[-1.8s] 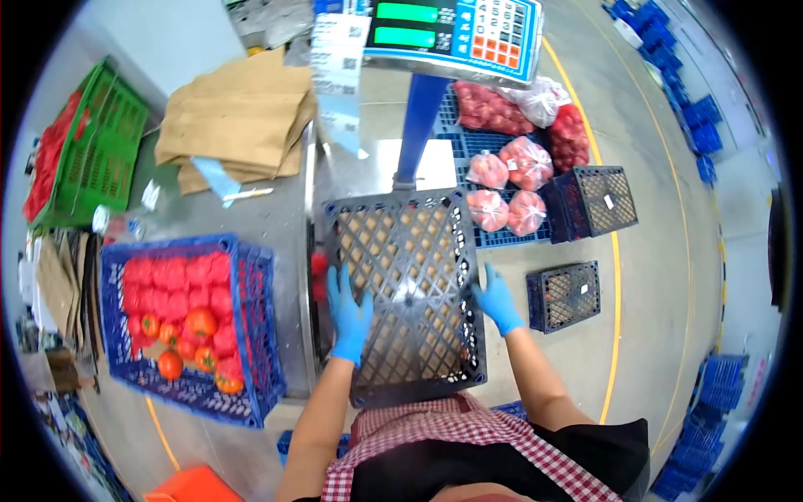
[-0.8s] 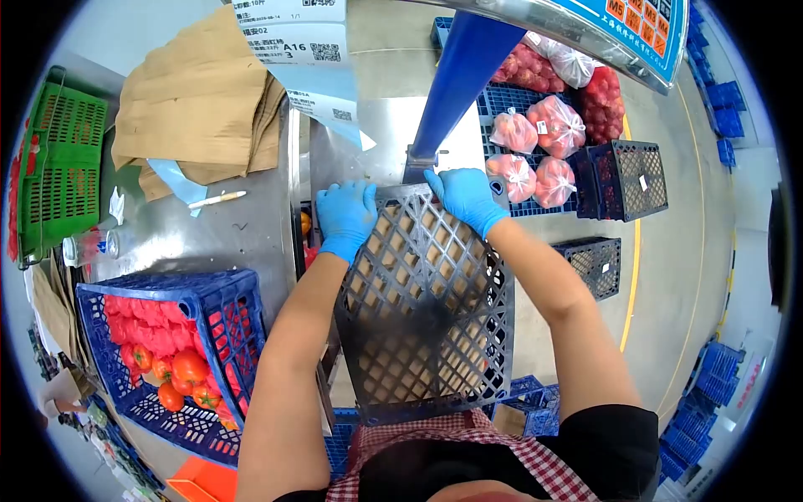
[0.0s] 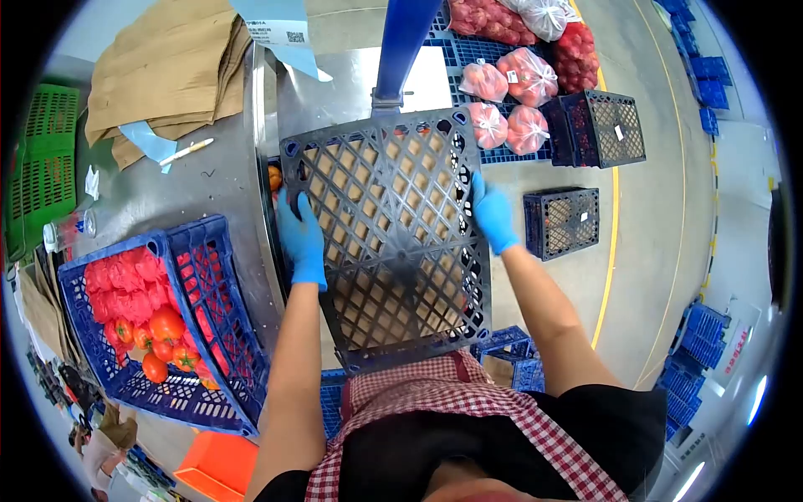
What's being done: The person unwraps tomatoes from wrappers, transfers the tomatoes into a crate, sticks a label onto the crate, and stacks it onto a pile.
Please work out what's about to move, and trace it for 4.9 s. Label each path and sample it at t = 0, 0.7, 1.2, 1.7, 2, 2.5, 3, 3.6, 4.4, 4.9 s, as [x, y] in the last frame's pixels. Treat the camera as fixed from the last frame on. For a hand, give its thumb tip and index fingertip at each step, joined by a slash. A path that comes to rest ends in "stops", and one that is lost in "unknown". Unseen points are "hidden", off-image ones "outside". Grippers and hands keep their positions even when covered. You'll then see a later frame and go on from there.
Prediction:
strip of printed labels: [282, 31] [282, 31] [282, 31] [282, 31] [282, 31] [282, 31] [282, 31] outside [304, 43] [289, 12]
small white label: hidden hidden hidden hidden hidden hidden hidden [301, 41] [321, 254] [280, 281]
left hand: [300, 191]/[294, 192] [313, 269]/[317, 274] [333, 346]/[324, 337] [376, 359]/[378, 354] [378, 360]/[383, 357] [321, 301]/[319, 299] [326, 290]/[310, 285] [295, 68]/[286, 42] [288, 243]/[314, 225] [257, 246]/[296, 227]
right hand: [471, 178]/[477, 188] [488, 254]/[478, 263] [501, 313]/[498, 307] [459, 342]/[455, 348] [448, 349]/[451, 359] [434, 355]/[451, 348] [434, 351]/[450, 350] [439, 311]/[442, 301] [356, 294]/[343, 263] [299, 308]/[277, 308]

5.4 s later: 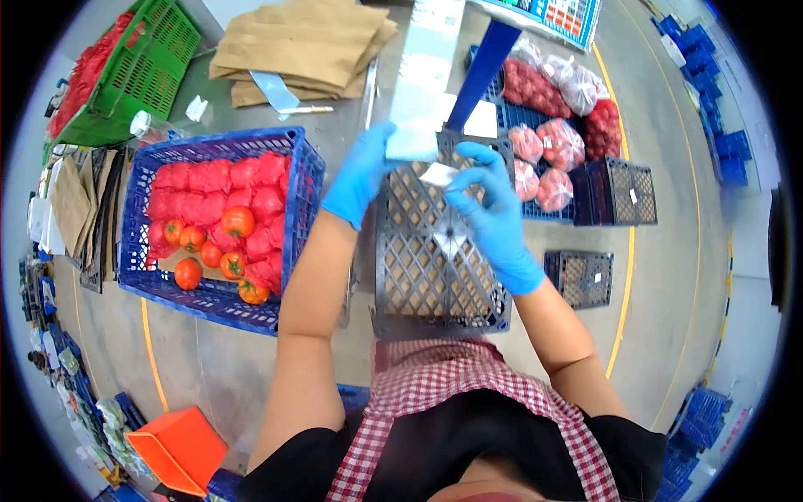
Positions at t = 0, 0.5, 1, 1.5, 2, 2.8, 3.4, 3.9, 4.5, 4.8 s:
crate with black lattice lid: [443, 241] [443, 241] [443, 241] [449, 231] [465, 244] [625, 322] [617, 291] [598, 283] [598, 283] [393, 311]
strip of printed labels: [424, 78] [430, 24] stops
small white label: [438, 174] [456, 234] [462, 231] [463, 233] [478, 244] [639, 322] [626, 288] [608, 280] stops
left hand: [393, 124]/[405, 125] [421, 207]/[418, 194] [466, 265]/[470, 229] [462, 138]/[453, 121] [488, 142]/[462, 142] [616, 272]/[609, 278] [597, 285]/[595, 291] [576, 287]/[574, 289] [577, 288]/[576, 291] [583, 309]/[578, 311]
right hand: [452, 195]/[457, 188] [463, 230]/[466, 231] [484, 288]/[484, 285] [461, 323]/[449, 320] [475, 330]/[463, 323] [652, 353]/[643, 355] [647, 289]/[643, 293] [630, 273]/[626, 278] [629, 271]/[624, 276] [624, 284]/[625, 286]

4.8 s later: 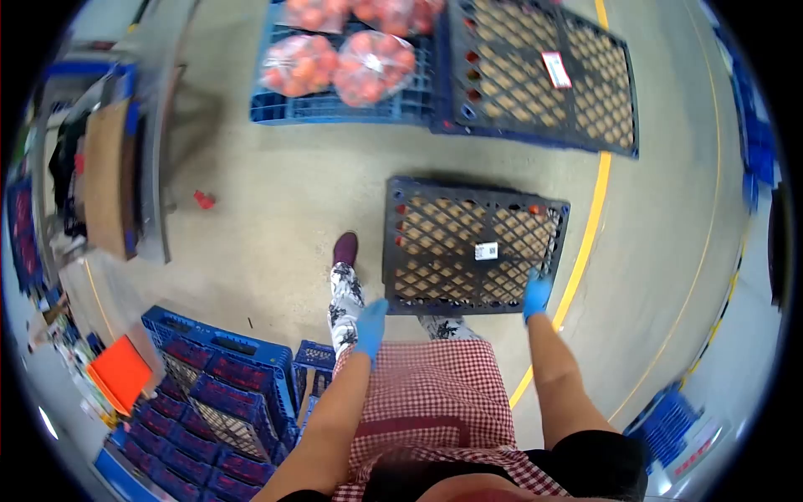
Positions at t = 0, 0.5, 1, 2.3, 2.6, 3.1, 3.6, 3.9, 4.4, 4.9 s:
bunch of red plastic wrappers: hidden hidden hidden [27, 260] hidden hidden [20, 236] hidden hidden hidden
left hand: [383, 304]/[382, 302] [252, 397]/[261, 397] [207, 412]/[211, 410] unknown
right hand: [533, 269]/[537, 271] [343, 328]/[348, 324] [160, 302]/[170, 298] [25, 251]/[26, 247] unknown

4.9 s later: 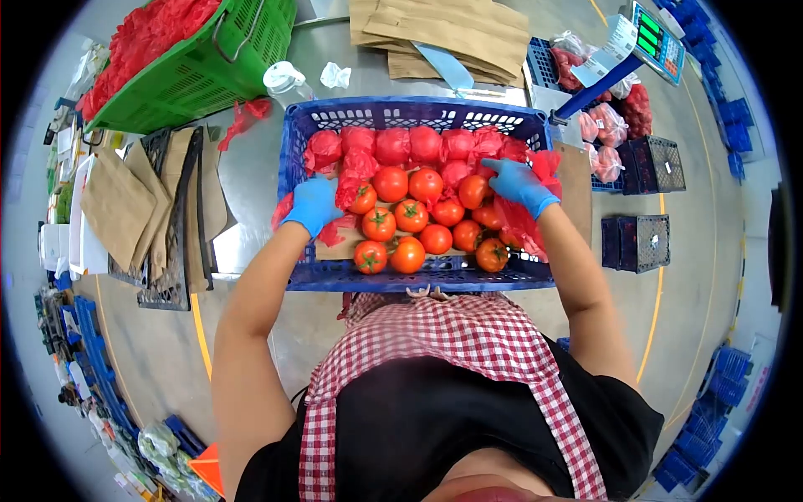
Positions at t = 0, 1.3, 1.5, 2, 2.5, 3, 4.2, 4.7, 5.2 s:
bunch of red plastic wrappers: [329, 207] [363, 159] [366, 171] [379, 145] [393, 150] [346, 155] [345, 172] [338, 161] [371, 213]
bunch of red plastic wrappers: [527, 201] [482, 191] [465, 190] [459, 188] [469, 174] [463, 185] [498, 159] [498, 170] [494, 163]
left hand: [340, 210]/[335, 186] [373, 170]/[361, 148] [367, 168]/[363, 159] [386, 156]/[370, 131] [394, 149]/[391, 139] [344, 139]/[336, 128] [345, 169]/[325, 135] [349, 151]/[333, 139] [389, 208]/[387, 186]
right hand: [497, 179]/[484, 165] [458, 148]/[451, 145] [435, 149]/[442, 120] [429, 164]/[430, 162] [419, 158]/[421, 138] [434, 141]/[432, 135] [451, 160]/[446, 153] [485, 167]/[497, 148] [492, 188]/[478, 162]

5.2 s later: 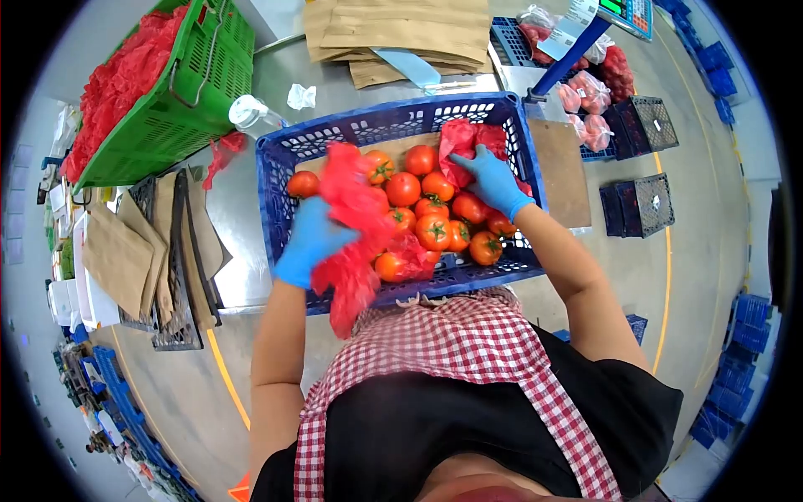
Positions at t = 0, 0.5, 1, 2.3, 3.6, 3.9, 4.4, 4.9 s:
bunch of red plastic wrappers: [351, 232] [401, 249] [286, 256] [336, 246] [260, 253] [133, 109] [154, 42] [142, 51]
bunch of red plastic wrappers: [470, 157] [508, 175] [506, 199] [456, 175] [292, 238] [151, 104] [154, 42] [142, 51]
left hand: [364, 226]/[360, 204] [400, 261]/[393, 252] [295, 258]/[289, 229] [338, 264]/[329, 236] [224, 256]/[231, 229] [83, 99]/[95, 80] [165, 29]/[173, 32] [165, 51]/[179, 57]
right hand: [473, 182]/[454, 159] [494, 138]/[497, 129] [491, 171]/[488, 169] [444, 130]/[457, 124] [304, 235]/[290, 176] [426, 203]/[432, 169] [466, 241]/[473, 229] [456, 250]/[455, 240]

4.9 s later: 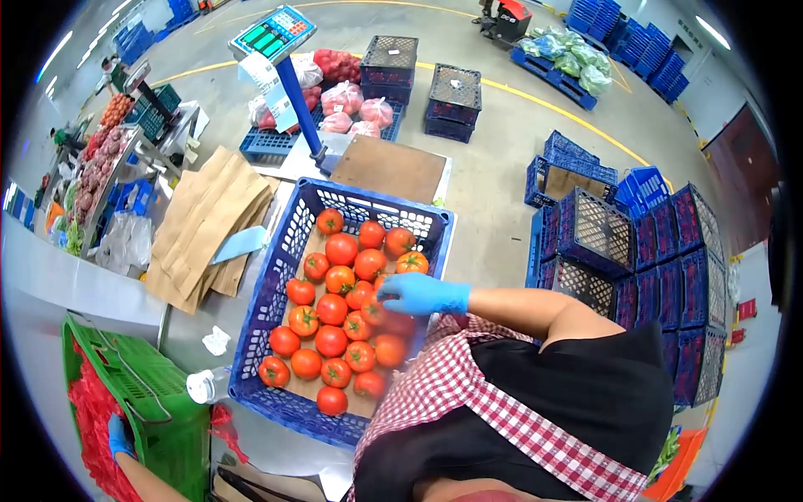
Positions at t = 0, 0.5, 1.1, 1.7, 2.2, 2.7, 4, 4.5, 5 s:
open blue crate of tomatoes: [341, 310] [341, 310] [341, 310] [341, 310] [341, 310] [341, 310] [341, 310] [301, 269] [310, 238]
bunch of red plastic wrappers: [98, 420] [113, 459] stops
bunch of red plastic wrappers: [98, 420] [113, 459] stops
red tomato: [330, 222] [323, 231] [319, 245] [334, 279] [337, 321] hidden hidden hidden hidden
red tomato: hidden hidden hidden hidden hidden hidden [286, 171] [263, 171] [266, 148]
left hand: [113, 406]/[125, 402] [186, 473]/[174, 462] [346, 402]/[335, 395] [351, 272]/[309, 270] [333, 341]/[309, 327] unknown
right hand: [387, 304]/[381, 300] [334, 229]/[325, 229] [309, 218]/[306, 243] [334, 242]/[316, 268] [332, 316]/[317, 321] [336, 337]/[328, 341] [285, 159]/[284, 176] [318, 148]/[311, 150] [325, 125]/[318, 124]

